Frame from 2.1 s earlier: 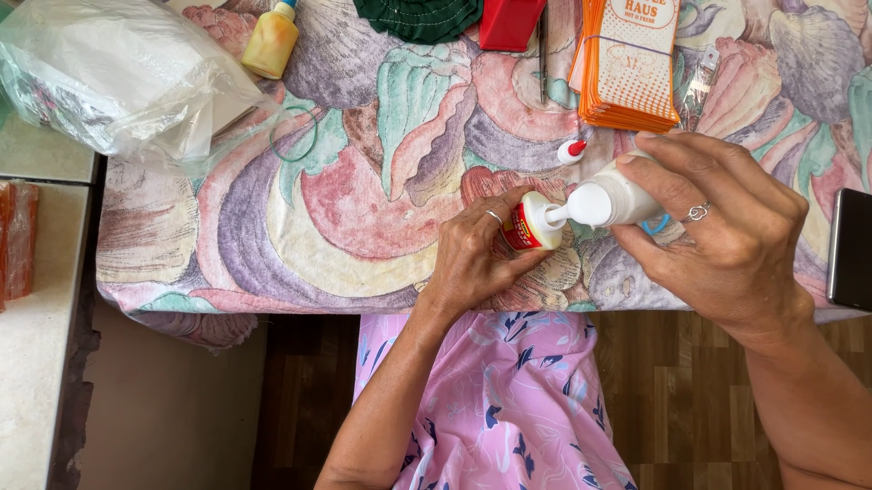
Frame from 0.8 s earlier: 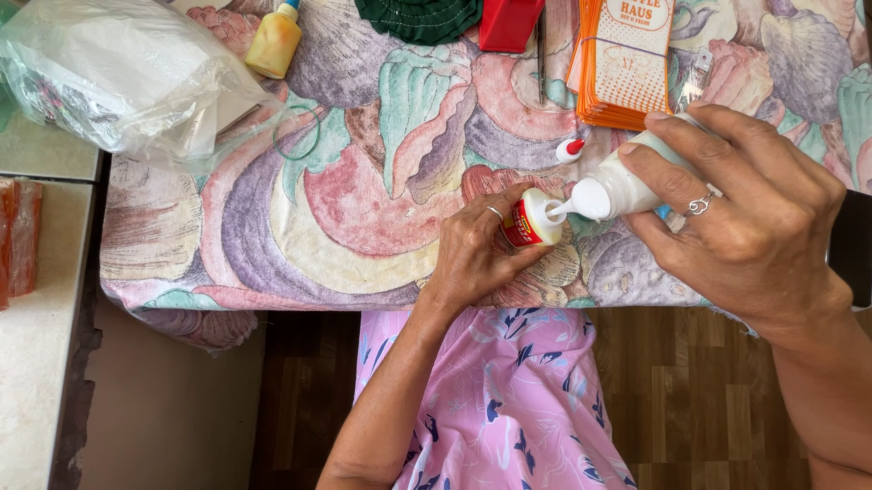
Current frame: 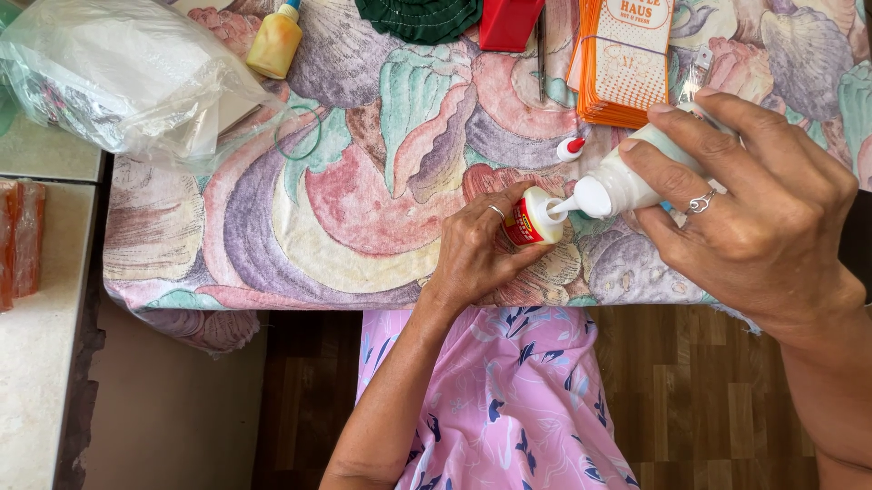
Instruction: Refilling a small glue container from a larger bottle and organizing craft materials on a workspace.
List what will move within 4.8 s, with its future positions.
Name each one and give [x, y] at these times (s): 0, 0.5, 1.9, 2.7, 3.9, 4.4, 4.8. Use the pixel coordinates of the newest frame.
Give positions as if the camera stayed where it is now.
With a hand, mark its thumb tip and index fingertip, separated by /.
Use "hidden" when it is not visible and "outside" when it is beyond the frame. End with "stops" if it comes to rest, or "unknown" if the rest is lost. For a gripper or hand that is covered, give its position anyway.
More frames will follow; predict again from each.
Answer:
large white plastic glue bottle: [646, 166] [650, 166] [674, 155] [677, 153] [688, 148] [687, 146] [680, 147]
right hand: [657, 171]/[632, 151] [662, 167]/[633, 151] [674, 164]/[650, 140] [676, 160]/[649, 140] [691, 153]/[658, 134] [690, 153]/[657, 134] [677, 159]/[649, 137]

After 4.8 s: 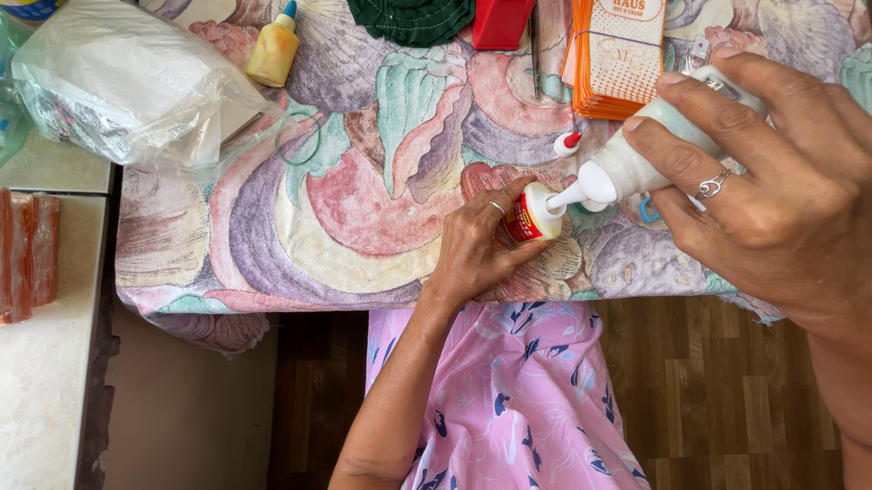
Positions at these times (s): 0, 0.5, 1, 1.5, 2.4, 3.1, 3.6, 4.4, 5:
large white plastic glue bottle: [666, 137] [666, 139] [667, 139] [668, 139] [671, 139] [667, 142] [654, 148] [630, 161] [629, 162]
right hand: [664, 149]/[635, 128] [663, 151]/[634, 130] [674, 149]/[632, 132] [676, 147]/[632, 134] [675, 138]/[635, 134] [678, 145]/[629, 134] [673, 152]/[623, 142] [637, 160]/[610, 148] [637, 164]/[611, 147]

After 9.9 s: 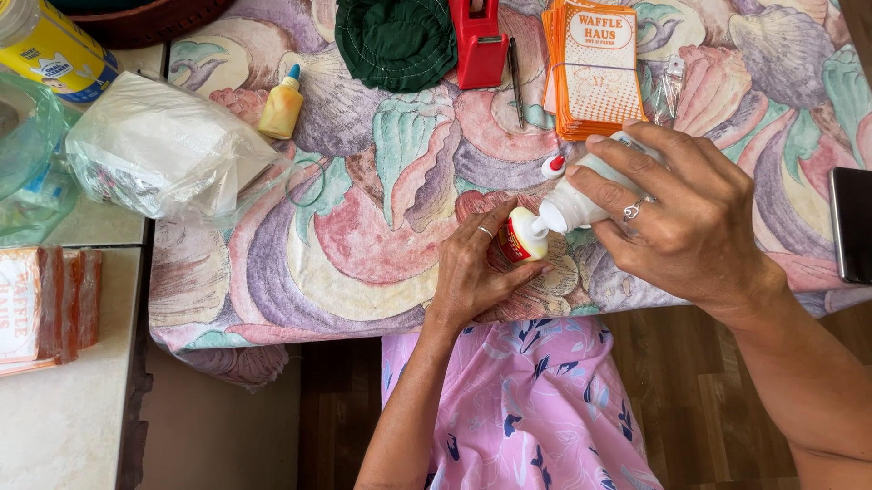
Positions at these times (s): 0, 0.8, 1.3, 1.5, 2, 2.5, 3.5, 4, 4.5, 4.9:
large white plastic glue bottle: [594, 186] [589, 197] [593, 193] [593, 191] [585, 207] [587, 210] [590, 219] [593, 219] [589, 211] [582, 194]
right hand: [609, 188]/[576, 174] [595, 192]/[579, 172] [603, 193]/[577, 178] [605, 194]/[576, 178] [585, 201]/[577, 175] [570, 215]/[584, 181] [565, 247]/[584, 189] [576, 243]/[582, 189] [579, 232]/[577, 183] [574, 223]/[569, 164]

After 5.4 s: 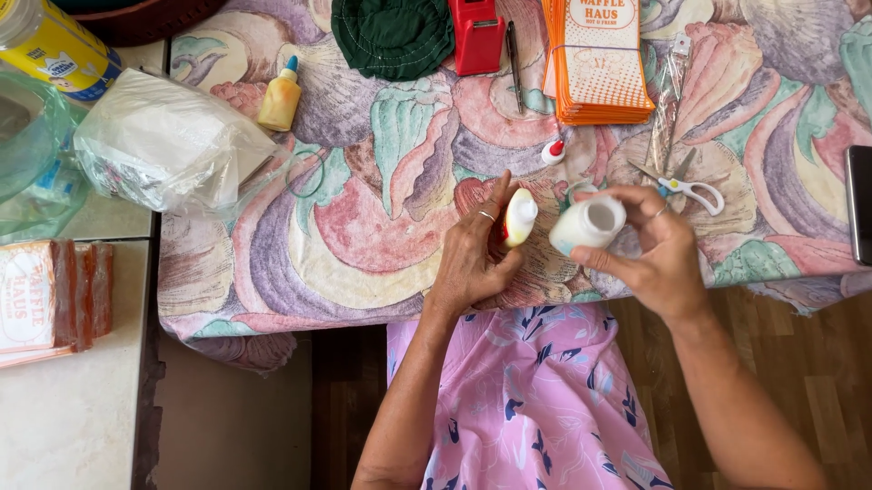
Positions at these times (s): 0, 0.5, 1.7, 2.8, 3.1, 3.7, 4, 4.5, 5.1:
large white plastic glue bottle: [586, 226] [593, 247] [598, 250] [607, 248] stops
left hand: [517, 249]/[506, 168] [580, 290]/[575, 239] [602, 269]/[589, 223] [604, 275]/[598, 221] [609, 275]/[605, 216] [608, 277]/[608, 220] [612, 277]/[606, 220] [614, 274]/[604, 223] [618, 270]/[590, 225]
right hand: [566, 258]/[590, 197] [576, 289]/[602, 220] [602, 269]/[603, 218] [609, 278]/[608, 229] [612, 279]/[606, 235] [637, 280]/[638, 254] [637, 290]/[636, 242] [621, 302]/[629, 247] [646, 277]/[682, 234]

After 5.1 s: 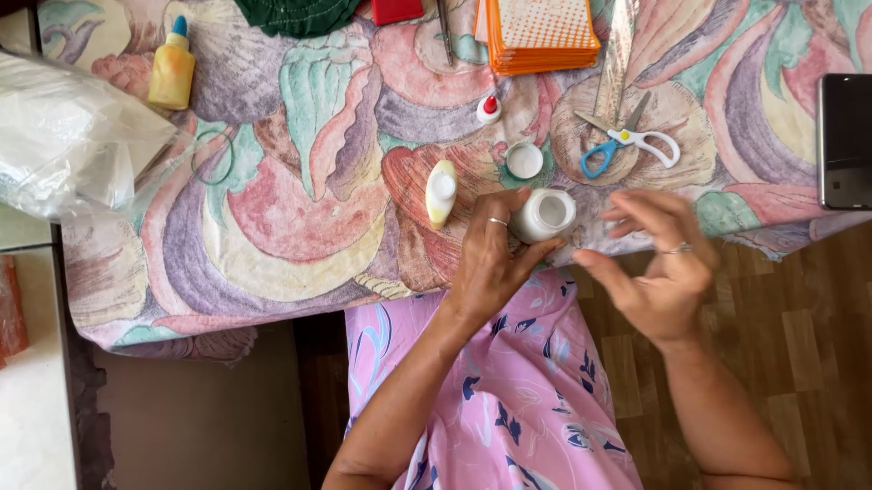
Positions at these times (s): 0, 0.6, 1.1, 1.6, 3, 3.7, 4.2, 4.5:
dark green round cloth rag: [298, 12] [298, 12] [298, 12] [298, 12] [333, 257] [338, 282] [308, 229] [344, 258]
left hand: [558, 241]/[524, 193] [562, 237]/[518, 211] [564, 236]/[518, 212] [561, 237]/[522, 197] [238, 208]/[265, 191] [294, 209]/[304, 217] [267, 215]/[207, 183] [300, 221]/[302, 213]
right hand: [579, 250]/[615, 200] [575, 226]/[582, 223] [587, 211]/[593, 216] [592, 212]/[601, 196] [258, 345]/[265, 201] [322, 284]/[309, 271] [304, 289]/[265, 246] [366, 304]/[359, 297]

